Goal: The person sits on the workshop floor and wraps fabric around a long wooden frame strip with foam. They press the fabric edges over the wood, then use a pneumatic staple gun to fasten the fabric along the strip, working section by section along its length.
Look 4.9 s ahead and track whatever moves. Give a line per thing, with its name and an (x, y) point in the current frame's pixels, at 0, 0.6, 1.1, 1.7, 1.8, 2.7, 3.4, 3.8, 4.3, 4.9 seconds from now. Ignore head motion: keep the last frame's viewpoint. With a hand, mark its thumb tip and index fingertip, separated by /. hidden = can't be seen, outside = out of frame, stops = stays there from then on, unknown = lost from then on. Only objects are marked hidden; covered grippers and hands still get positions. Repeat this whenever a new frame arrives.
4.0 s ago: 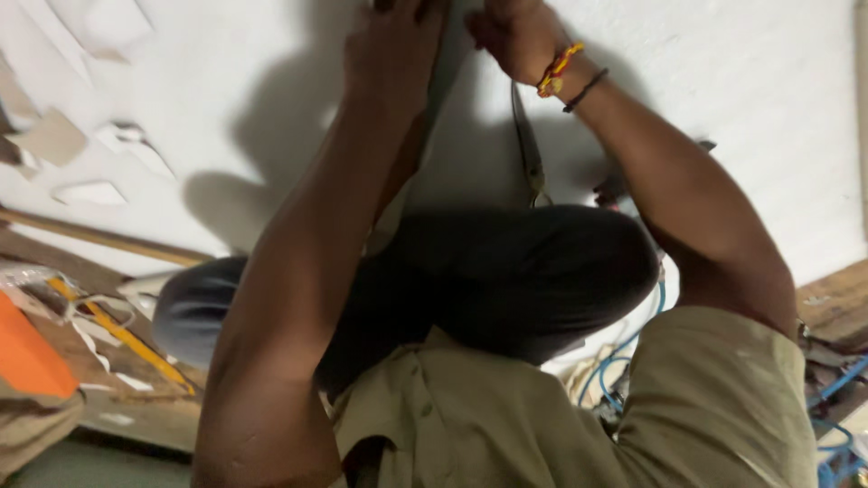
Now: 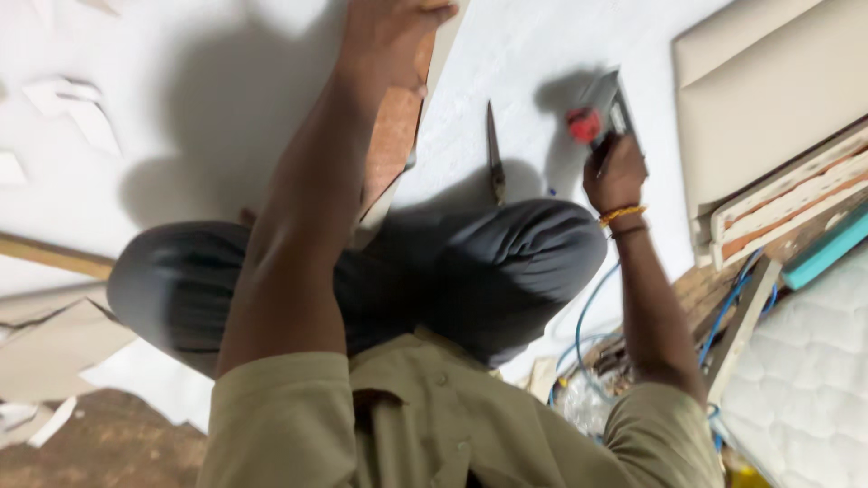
long wooden strip wrapped in beige fabric: hidden (416, 30) (451, 5) (492, 187) (477, 230) (347, 281) (347, 234) (353, 231) (352, 225) (362, 216)
grey and red pneumatic staple gun: (604, 119) (581, 146) stops
right hand: (587, 153)/(604, 133) (446, 88)/(468, 56) (417, 55)/(436, 15) (445, 261)/(453, 171) (445, 275)/(459, 185) (360, 289)/(341, 266) (387, 68)/(348, 105) (391, 45)/(378, 85) (394, 55)/(378, 87) (405, 62)/(381, 81)

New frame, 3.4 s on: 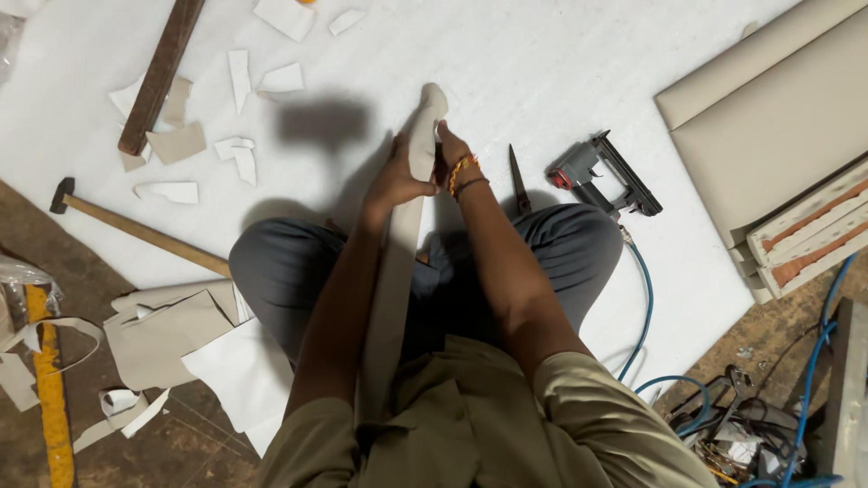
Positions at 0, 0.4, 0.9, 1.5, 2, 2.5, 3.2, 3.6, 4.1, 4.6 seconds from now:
long wooden strip wrapped in beige fabric: (403, 237) (407, 235) (407, 225) (416, 223) (406, 222) (401, 238) (406, 233) (409, 233) (412, 231) (414, 225)
left hand: (445, 190)/(405, 118) (442, 176)/(412, 109) (436, 172)/(421, 106) (425, 138)/(421, 123) (429, 163)/(414, 124) (438, 210)/(400, 145) (445, 199)/(408, 133) (441, 188)/(410, 123) (437, 180)/(413, 116) (447, 184)/(439, 110)
right hand: (437, 107)/(409, 134) (440, 93)/(431, 125) (442, 102)/(431, 127) (450, 109)/(433, 125) (438, 99)/(430, 122) (435, 98)/(431, 123) (438, 97)/(433, 131) (436, 96)/(431, 133) (445, 100)/(443, 121) (449, 105)/(438, 129)

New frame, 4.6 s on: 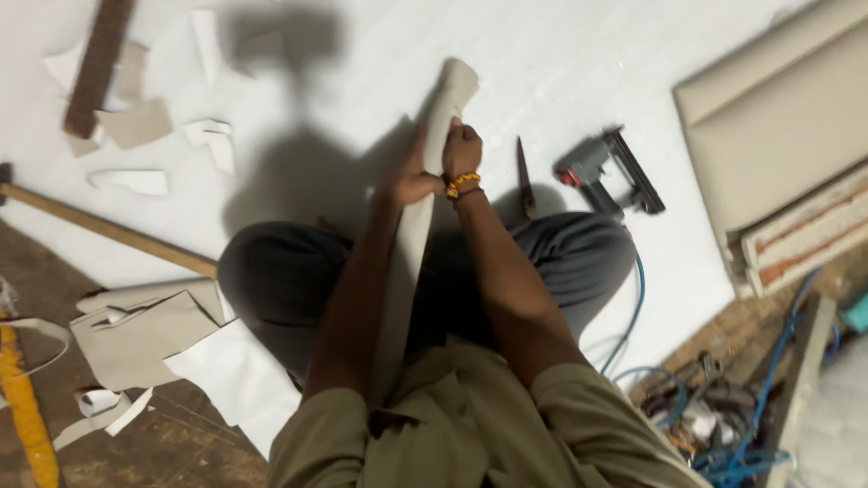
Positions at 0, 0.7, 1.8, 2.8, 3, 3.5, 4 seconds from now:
long wooden strip wrapped in beige fabric: (414, 228) (414, 223) (417, 208) (410, 218) (408, 228) (416, 221) (420, 220)
left hand: (451, 187)/(445, 103) (450, 183)/(439, 94) (452, 173)/(446, 82) (450, 168)/(460, 96) (434, 167)/(437, 105) (428, 163)/(435, 107) (445, 180)/(432, 105)
right hand: (456, 97)/(442, 121) (469, 87)/(452, 111) (461, 87)/(443, 99) (453, 87)/(438, 98) (448, 87)/(432, 100) (552, 148)/(571, 145) (582, 195)/(607, 185)

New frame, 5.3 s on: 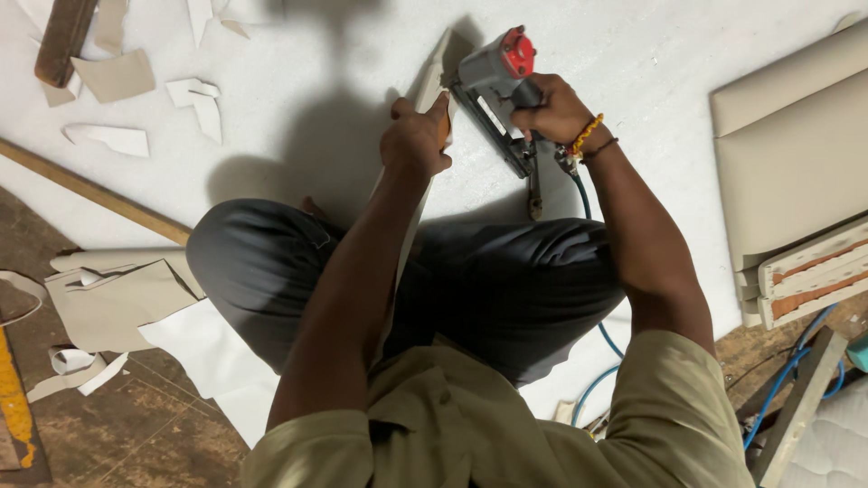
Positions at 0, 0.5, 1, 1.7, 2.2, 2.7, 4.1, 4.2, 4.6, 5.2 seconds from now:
long wooden strip wrapped in beige fabric: (414, 214) (413, 213) (413, 214) (376, 219) (388, 209) stops
grey and red pneumatic staple gun: (496, 95) (484, 110) (656, 81) (730, 182) (771, 76) (640, 19) (591, 21) (592, 18) (647, 26) (611, 24)
left hand: (445, 169)/(439, 91) (444, 163)/(428, 110) (441, 163)/(439, 91) (493, 142)/(474, 139) (607, 174)/(599, 124) (564, 126)/(538, 115) (562, 79)/(545, 83) (573, 73)/(558, 78) (552, 146)/(557, 136) (531, 43)/(531, 27)
right hand: (514, 120)/(512, 109) (504, 130)/(498, 116) (642, 95)/(665, 65) (723, 193)/(731, 174) (766, 106)/(753, 77) (639, 13)/outside (590, 17)/(587, 34) (584, 26)/(551, 57) (600, 23)/(576, 32) (577, 23)/(583, 33)

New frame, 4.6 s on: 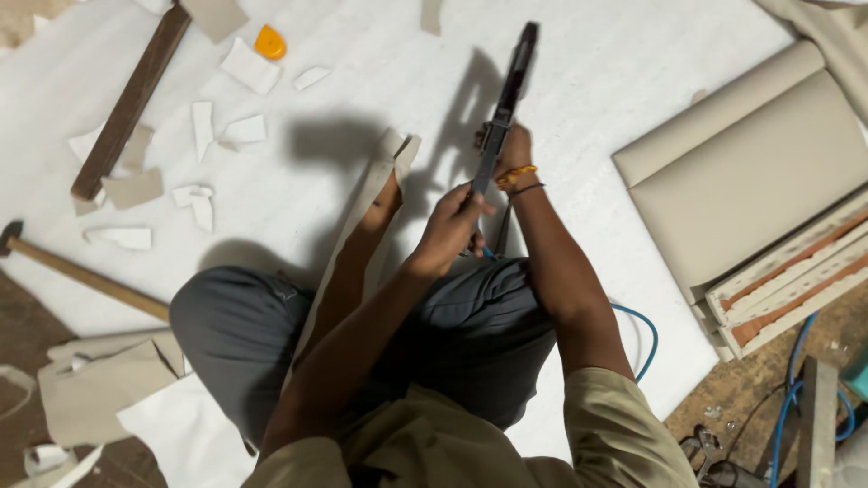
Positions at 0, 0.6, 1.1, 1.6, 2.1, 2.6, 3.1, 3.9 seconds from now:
long wooden strip wrapped in beige fabric: (345, 275) (345, 275) (349, 295) (360, 300) (356, 311) (365, 314) (361, 290) (354, 276)
grey and red pneumatic staple gun: (507, 102) (473, 102) (482, 141) (463, 150) stops
left hand: (477, 201)/(483, 195) (437, 125)/(442, 118) (368, 207)/(368, 216) (399, 247)/(388, 210) (395, 281)/(377, 212) (398, 284)/(384, 217) (405, 266)/(392, 193) (401, 255)/(394, 178)
right hand: (504, 114)/(487, 121) (482, 114)/(491, 121) (494, 138)/(518, 133) (428, 193)/(424, 192) (395, 214)/(405, 217) (421, 176)/(412, 206) (422, 181)/(409, 197) (415, 184)/(401, 201)

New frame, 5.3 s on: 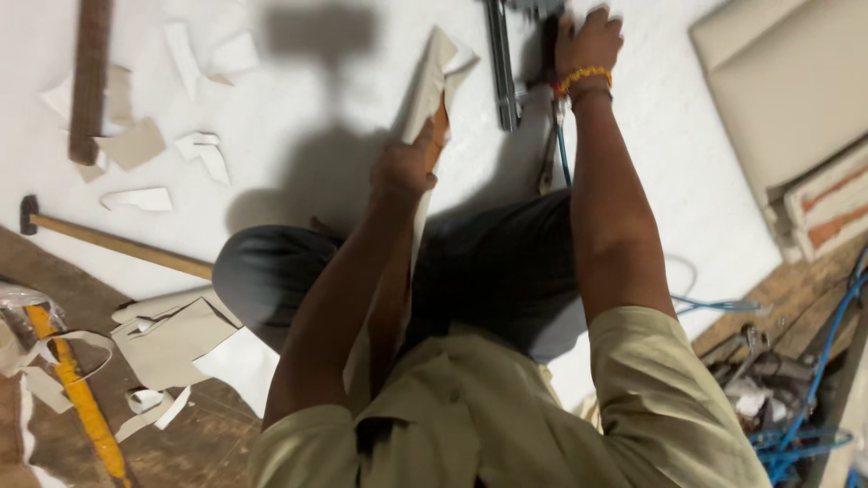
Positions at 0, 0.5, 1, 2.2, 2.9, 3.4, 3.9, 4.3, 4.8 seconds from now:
long wooden strip wrapped in beige fabric: (404, 217) (417, 219) (414, 226) (412, 240) (407, 243) (402, 257) (402, 251) (398, 241) (412, 241)
grey and red pneumatic staple gun: (526, 34) (519, 25) (472, 120) (508, 74) stops
left hand: (438, 182)/(430, 113) (441, 176)/(433, 115) (442, 174)/(432, 118) (405, 166)/(414, 152) (391, 167)/(400, 141) (397, 182)/(384, 189) (392, 176)/(383, 177) (379, 172)/(377, 182) (409, 201)/(406, 200)
right hand: (552, 5)/(588, 4) (525, 59)/(543, 9) (500, 136)/(498, 124) (449, 149)/(448, 149) (416, 154)/(425, 131) (385, 175)/(421, 128) (382, 189)/(396, 154) (388, 190)/(399, 157) (402, 185)/(396, 155)

